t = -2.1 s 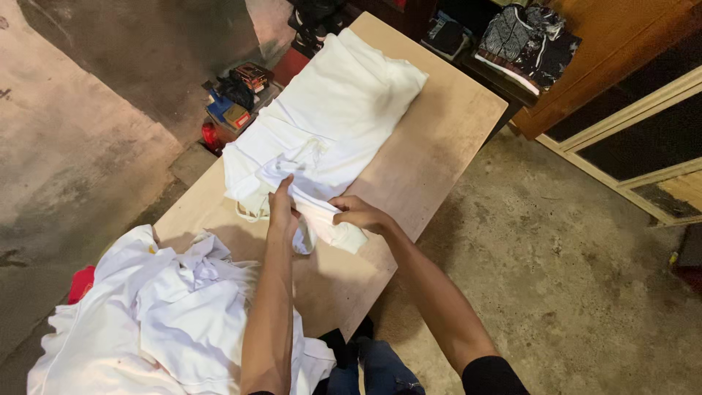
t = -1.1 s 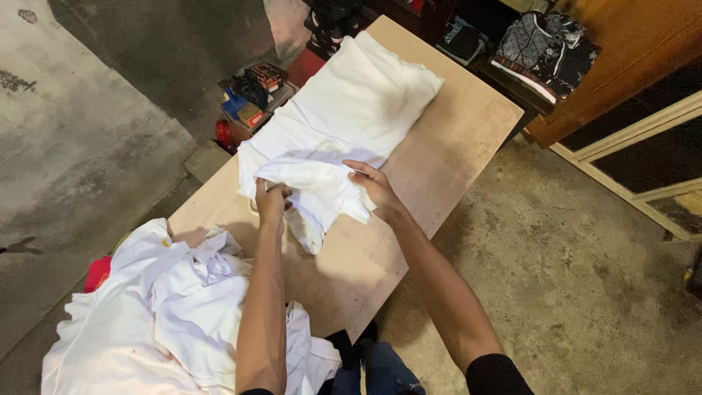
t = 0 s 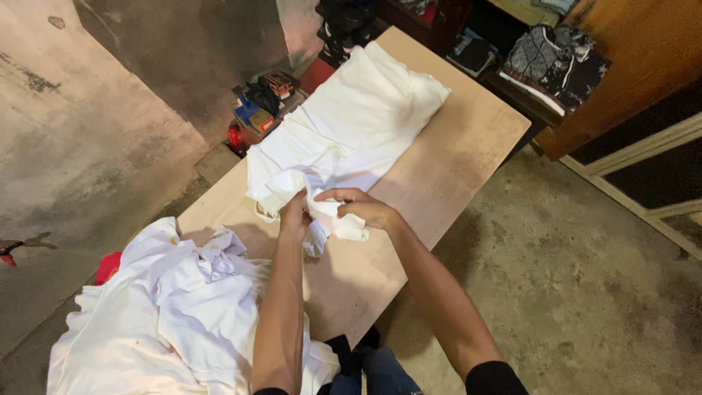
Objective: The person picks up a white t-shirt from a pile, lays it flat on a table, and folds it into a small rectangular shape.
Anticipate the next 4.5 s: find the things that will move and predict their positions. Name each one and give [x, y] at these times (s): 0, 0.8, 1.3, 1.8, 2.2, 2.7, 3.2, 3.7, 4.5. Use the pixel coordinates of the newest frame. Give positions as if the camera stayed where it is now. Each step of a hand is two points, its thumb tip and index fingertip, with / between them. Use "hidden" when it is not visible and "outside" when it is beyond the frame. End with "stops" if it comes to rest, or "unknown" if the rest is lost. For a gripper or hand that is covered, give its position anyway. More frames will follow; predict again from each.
white long-sleeved shirt: [338, 140] [357, 128] [356, 121] [357, 117] [353, 118] [359, 125] [359, 130] [362, 124] [362, 118]
left hand: [304, 189]/[308, 192] [290, 170]/[288, 165] [302, 184]/[292, 186] [315, 170]/[313, 161] [337, 174]/[330, 172] [371, 155]/[360, 151] [409, 130]/[399, 117] [414, 119]/[409, 107] [338, 198]/[329, 196]
right hand: [342, 215]/[319, 198] [399, 160]/[396, 148] [396, 108]/[393, 94] [393, 107]/[390, 87] [399, 101]/[395, 86] [412, 103]/[407, 90] [402, 120]/[401, 116] [408, 107]/[400, 97] [374, 149]/[368, 146]

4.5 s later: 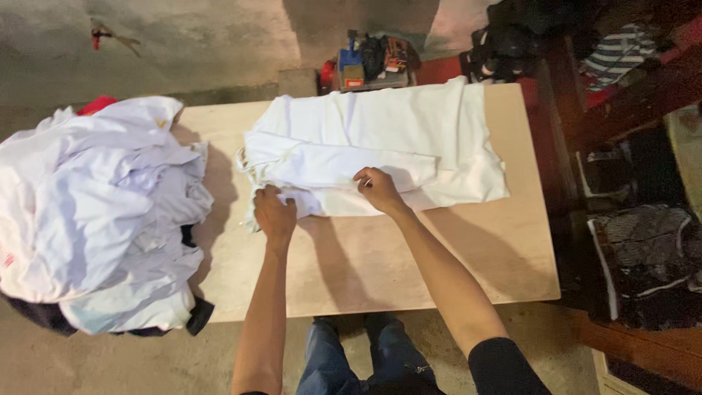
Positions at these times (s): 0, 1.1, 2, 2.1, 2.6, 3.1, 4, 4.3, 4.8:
left hand: [291, 199]/[283, 191] [251, 203]/[253, 196] [257, 190]/[256, 182] [257, 189]/[256, 183] [270, 192]/[265, 185] [356, 175]/[356, 165] [431, 175]/[432, 163] [421, 164]/[421, 157] [385, 144]/[384, 136]
right hand: [361, 186]/[358, 179] [298, 221]/[296, 204] [310, 191]/[309, 182] [312, 188]/[310, 181] [325, 202]/[324, 191] [407, 186]/[406, 178] [479, 168]/[488, 156] [466, 158]/[481, 139] [447, 150]/[455, 133]

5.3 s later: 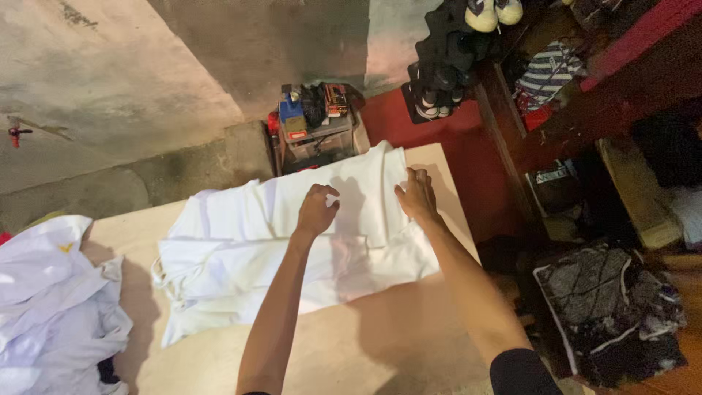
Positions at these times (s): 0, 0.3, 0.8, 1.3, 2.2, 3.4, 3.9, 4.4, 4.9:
left hand: [336, 203]/[335, 194] [378, 195]/[379, 190] [363, 181]/[362, 173] [378, 171]/[370, 154] [407, 155]/[400, 157] [296, 203]/[289, 201] [262, 203]/[262, 187] [261, 190]/[256, 184] [255, 216]/[250, 210]
right hand: [395, 188]/[409, 168] [391, 169]/[400, 168] [396, 166]/[401, 162] [392, 154]/[389, 158] [412, 142]/[401, 147] [407, 150]/[404, 150] [406, 150]/[404, 146] [404, 157]/[405, 159] [415, 181]/[416, 179]

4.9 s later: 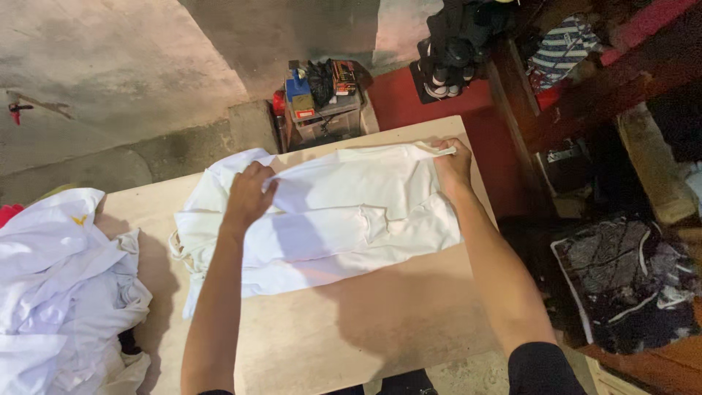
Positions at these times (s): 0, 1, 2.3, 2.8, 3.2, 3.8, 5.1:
white long-sleeved shirt: [318, 219] [315, 239] [281, 216] [296, 230] [303, 230] [298, 234] [305, 233]
left hand: [276, 183]/[271, 177] [271, 231]/[273, 218] [200, 185]/[193, 189] [208, 248]/[209, 242] [195, 258]/[196, 247] [217, 232]/[211, 228] [238, 273]/[237, 265]
right hand: [436, 153]/[437, 150] [422, 181]/[417, 173] [264, 141]/[259, 141] [238, 207]/[250, 210] [244, 222]/[243, 216] [250, 268]/[248, 264] [289, 197]/[285, 194]

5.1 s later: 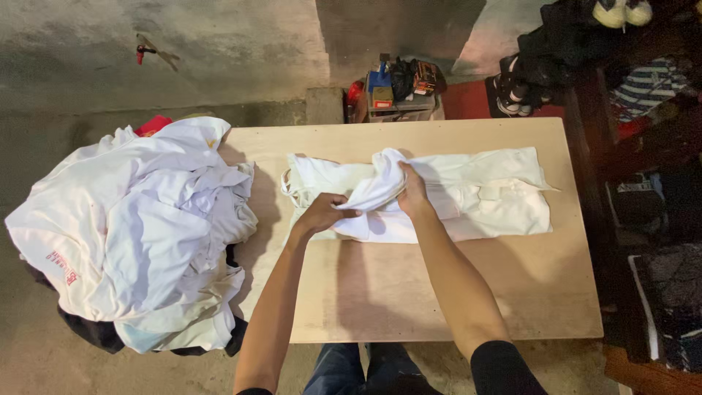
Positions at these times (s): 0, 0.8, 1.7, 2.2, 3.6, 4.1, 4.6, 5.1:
white long-sleeved shirt: [417, 195] [416, 198] [417, 201] [411, 200] [424, 204] [415, 201] [410, 210] [420, 200]
left hand: [357, 217]/[352, 212] [389, 179]/[380, 165] [320, 194]/[315, 178] [306, 201]/[309, 180] [435, 211]/[434, 196] [528, 224]/[529, 206] [519, 240]/[524, 222] [538, 219]/[524, 222]
right hand: [400, 164]/[392, 163] [513, 194]/[520, 190] [419, 179]/[421, 172] [342, 201]/[338, 187] [498, 225]/[502, 209] [560, 189]/[553, 187] [507, 186]/[515, 174] [493, 167]/[494, 153]

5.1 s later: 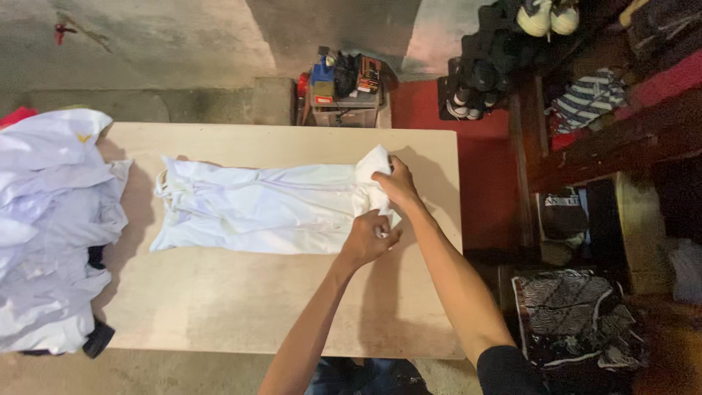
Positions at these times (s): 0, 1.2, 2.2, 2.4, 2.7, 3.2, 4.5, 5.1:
white long-sleeved shirt: [280, 206] [248, 201] [213, 204] [211, 199] [198, 192] [206, 189] [205, 192] [199, 178]
left hand: [396, 234]/[383, 235] [270, 213]/[262, 208] [253, 204]/[235, 188] [208, 191]/[205, 182] [171, 184]/[177, 178] [177, 183]/[164, 167] [183, 203]/[157, 182] [212, 210]/[197, 185]
right hand: [374, 174]/[381, 159] [311, 186]/[319, 170] [270, 179]/[267, 189] [243, 180]/[236, 177] [197, 197]/[191, 171] [194, 195]/[195, 166] [236, 193]/[264, 181] [217, 185]/[234, 172]

